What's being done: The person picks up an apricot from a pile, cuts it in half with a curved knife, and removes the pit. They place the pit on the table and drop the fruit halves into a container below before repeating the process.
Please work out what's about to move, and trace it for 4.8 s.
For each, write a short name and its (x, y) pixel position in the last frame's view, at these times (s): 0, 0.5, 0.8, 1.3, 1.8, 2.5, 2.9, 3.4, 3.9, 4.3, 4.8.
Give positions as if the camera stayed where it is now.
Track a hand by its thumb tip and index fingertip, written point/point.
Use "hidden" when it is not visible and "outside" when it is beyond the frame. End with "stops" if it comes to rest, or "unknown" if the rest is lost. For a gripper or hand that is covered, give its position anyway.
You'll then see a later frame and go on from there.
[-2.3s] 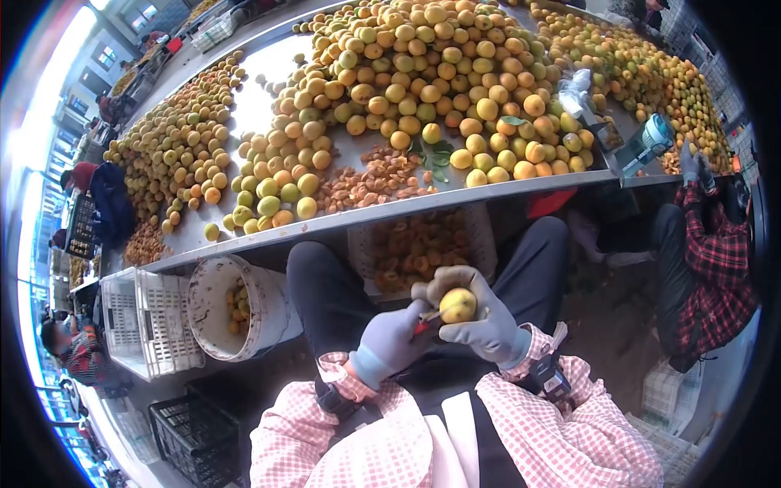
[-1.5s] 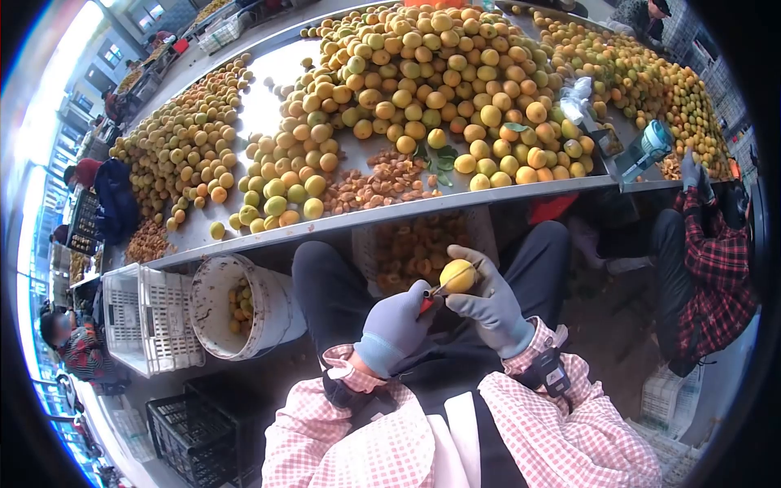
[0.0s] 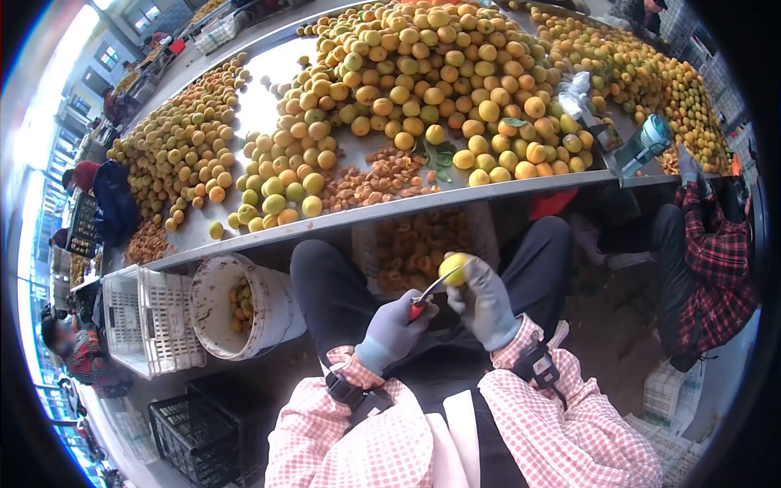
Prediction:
curved knife with red handle: (423, 299) (442, 299) (452, 303) (433, 281) (448, 301) (422, 258) (400, 206) (406, 178) (399, 184) stops
yellow-green apricot: (454, 270) (457, 306) (454, 311) (456, 272) (465, 297) (454, 270) (464, 263) (459, 247) (465, 260) (471, 272) (478, 289)
left hand: (431, 310)/(423, 301) (462, 326)/(452, 270) (464, 325)/(468, 266) (459, 281)/(457, 250) (472, 310)/(478, 265) (442, 260)/(451, 246) (425, 212)/(396, 175) (454, 234)/(426, 183) (476, 248)/(467, 243) (465, 249)/(455, 249) (489, 309)/(464, 270)
right hand: (475, 261)/(454, 257) (458, 274)/(442, 280) (459, 275)/(442, 281) (459, 259)/(453, 245) (460, 270)/(449, 272) (472, 240)/(454, 255) (472, 229)/(457, 256) (467, 219)/(456, 236) (476, 230)/(469, 247) (469, 233)/(461, 246) (471, 263)/(457, 266)

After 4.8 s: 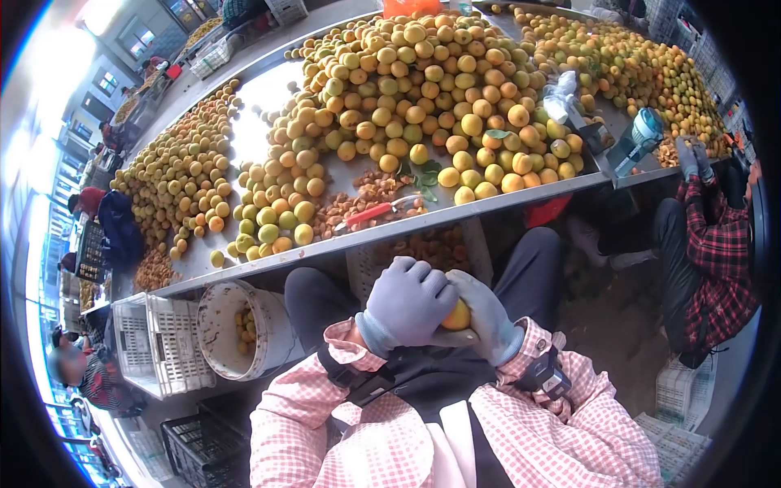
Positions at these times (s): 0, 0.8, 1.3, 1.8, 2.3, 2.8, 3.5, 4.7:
curved knife with red handle: (381, 210) (381, 210) (381, 210) (381, 210) (381, 210) (381, 210) (384, 206) (260, 200)
yellow-green apricot: (455, 314) (447, 318) (444, 323) (438, 293) (451, 327) (445, 315) (447, 257) (312, 191)
left hand: (467, 333)/(440, 295) (459, 338)/(441, 293) (464, 338)/(432, 311) (452, 308)/(425, 282) (458, 338)/(442, 308) (453, 319)/(433, 306) (360, 223)/(353, 210) (256, 215)/(256, 194)
right hand: (447, 289)/(434, 291) (446, 290)/(436, 287) (457, 287)/(446, 300) (452, 260)/(438, 275) (453, 297)/(428, 292) (449, 286)/(438, 292) (463, 234)/(433, 244) (325, 208)/(328, 201)

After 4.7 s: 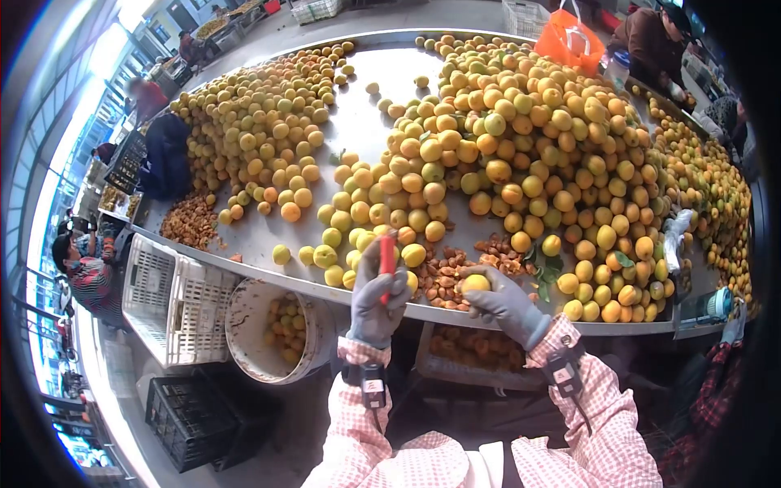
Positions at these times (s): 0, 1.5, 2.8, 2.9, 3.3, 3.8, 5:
curved knife with red handle: (388, 248) (483, 315) (490, 327) (505, 331) (533, 383) (526, 397) (508, 424)
yellow-green apricot: (476, 288) (564, 314) stops
yellow-orange apricot: hidden hidden (573, 312) (557, 352) (540, 393) (543, 411) (526, 430)
left hand: (389, 280)/(387, 240) (483, 344)/(490, 326) (487, 351)/(486, 332) (493, 353)/(494, 331) (507, 396)/(515, 371) (520, 418)/(520, 405) (495, 440)/(500, 421)
right hand: (466, 293)/(462, 276) (576, 297)/(595, 281) (581, 312)/(567, 297) (570, 347)/(549, 329) (526, 393)/(528, 369) (528, 422)/(533, 396) (509, 439)/(522, 418)

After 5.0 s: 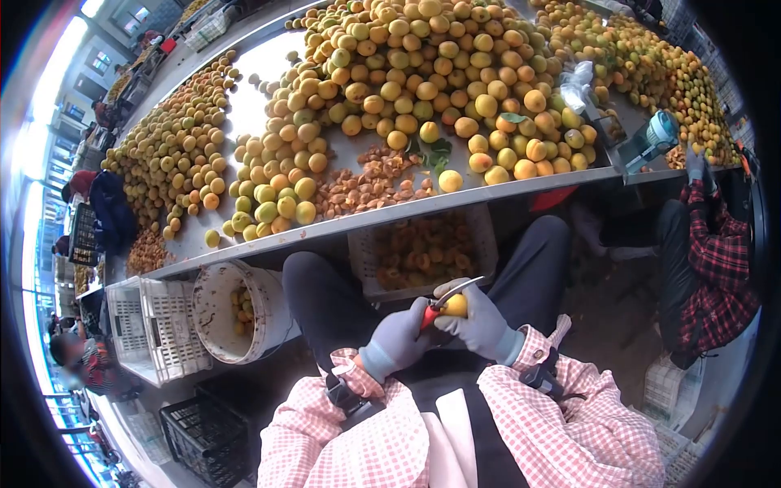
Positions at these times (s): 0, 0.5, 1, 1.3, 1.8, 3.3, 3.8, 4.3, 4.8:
curved knife with red handle: (436, 307) (421, 288) (435, 317) (435, 310) (433, 296) (436, 282) (435, 286) (429, 293) (443, 282)
yellow-orange apricot: (454, 306) (486, 277) (476, 297) (468, 295) (461, 285) (455, 266) (451, 270) (466, 259) (463, 306)
left hand: (436, 333)/(428, 309) (430, 309)/(425, 294) (431, 327)/(429, 300) (423, 319)/(422, 294) (427, 304)/(424, 290) (430, 309)/(422, 297) (429, 308)/(421, 297) (434, 311)/(424, 303) (461, 313)/(448, 285)
right hand: (438, 321)/(443, 293) (476, 298)/(471, 261) (460, 325)/(462, 281) (455, 311)/(458, 277) (442, 298)/(449, 267) (453, 278)/(449, 257) (462, 274)/(448, 264) (486, 252)/(465, 254) (468, 276)/(447, 284)

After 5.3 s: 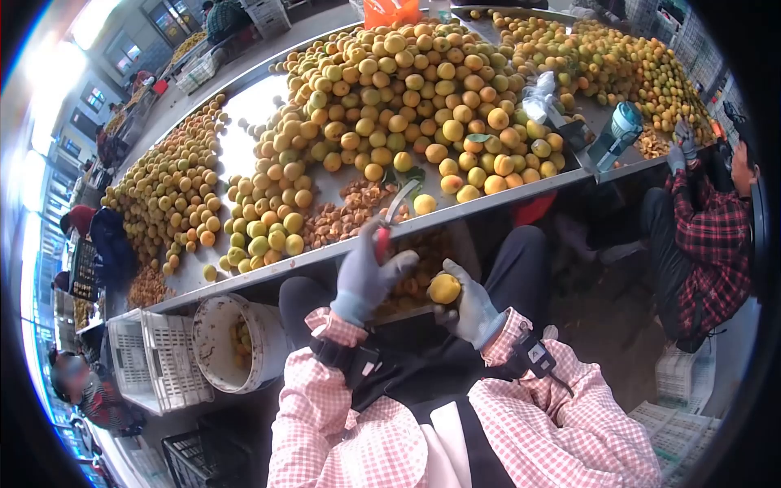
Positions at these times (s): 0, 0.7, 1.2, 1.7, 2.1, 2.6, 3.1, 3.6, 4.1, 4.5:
curved knife with red handle: (386, 227) (445, 277) (418, 249) (389, 241) (391, 247) (370, 261) (362, 284) (333, 283) (359, 306) (347, 311)
yellow-orange apricot: (444, 288) (438, 297) (432, 285) (446, 278) (439, 306) (419, 349) (415, 350) (424, 338) (426, 346) (424, 347)
apricot half: hidden hidden hidden (397, 279) (416, 272) hidden hidden hidden hidden hidden
left hand: (413, 262)/(382, 230) (451, 308)/(439, 247) (425, 265)/(432, 255) (386, 249)/(411, 246) (406, 262)/(376, 235) (383, 278)/(404, 265) (371, 300)/(398, 284) (352, 281)/(380, 265) (387, 303)/(409, 289) (367, 300)/(390, 296)
right hand: (449, 262)/(440, 280) (434, 273)/(425, 275) (441, 256)/(436, 268) (449, 247)/(436, 267) (429, 289)/(419, 292) (408, 327)/(386, 341) (414, 320)/(395, 334) (415, 343)/(409, 331) (413, 347)/(408, 338) (409, 364)/(408, 342)

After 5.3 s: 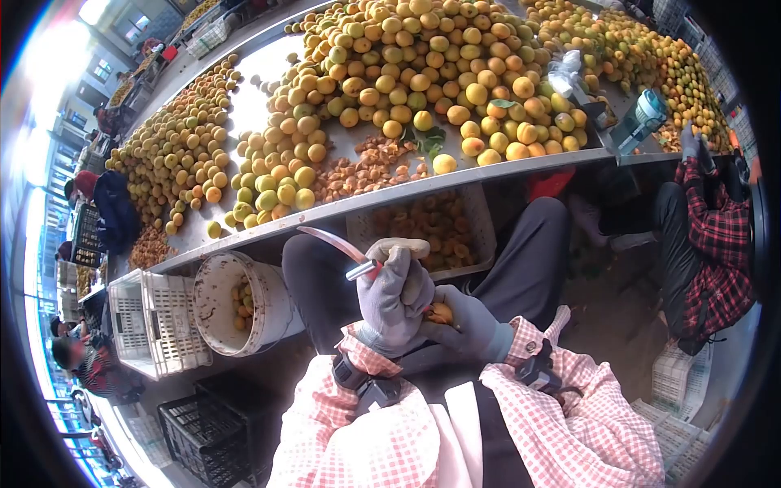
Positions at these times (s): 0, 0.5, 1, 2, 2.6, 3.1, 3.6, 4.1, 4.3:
curved knife with red handle: (369, 267) (383, 239) (320, 237) (295, 246) (313, 240) (325, 238) (345, 237) (414, 262) (432, 270)
large orange apricot: hidden hidden hidden hidden hidden (348, 92) (416, 164) (438, 251) (456, 253)
golden apricot: hidden hidden hidden hidden (363, 105) (365, 148) stops
left hand: (397, 249)/(419, 250) (410, 224)/(429, 225) (333, 222)/(355, 216) (306, 238)/(319, 238) (330, 231)/(343, 233) (340, 230)/(354, 234) (366, 236)/(377, 239) (408, 267)/(403, 247) (437, 290)/(430, 266)
right hand: (420, 331)/(423, 295) (431, 309)/(433, 282) (424, 316)/(409, 319) (333, 158)/(325, 152) (377, 97)/(370, 88) (346, 89)/(350, 85) (424, 135)/(400, 155) (425, 261)/(424, 229) (438, 260)/(437, 245)

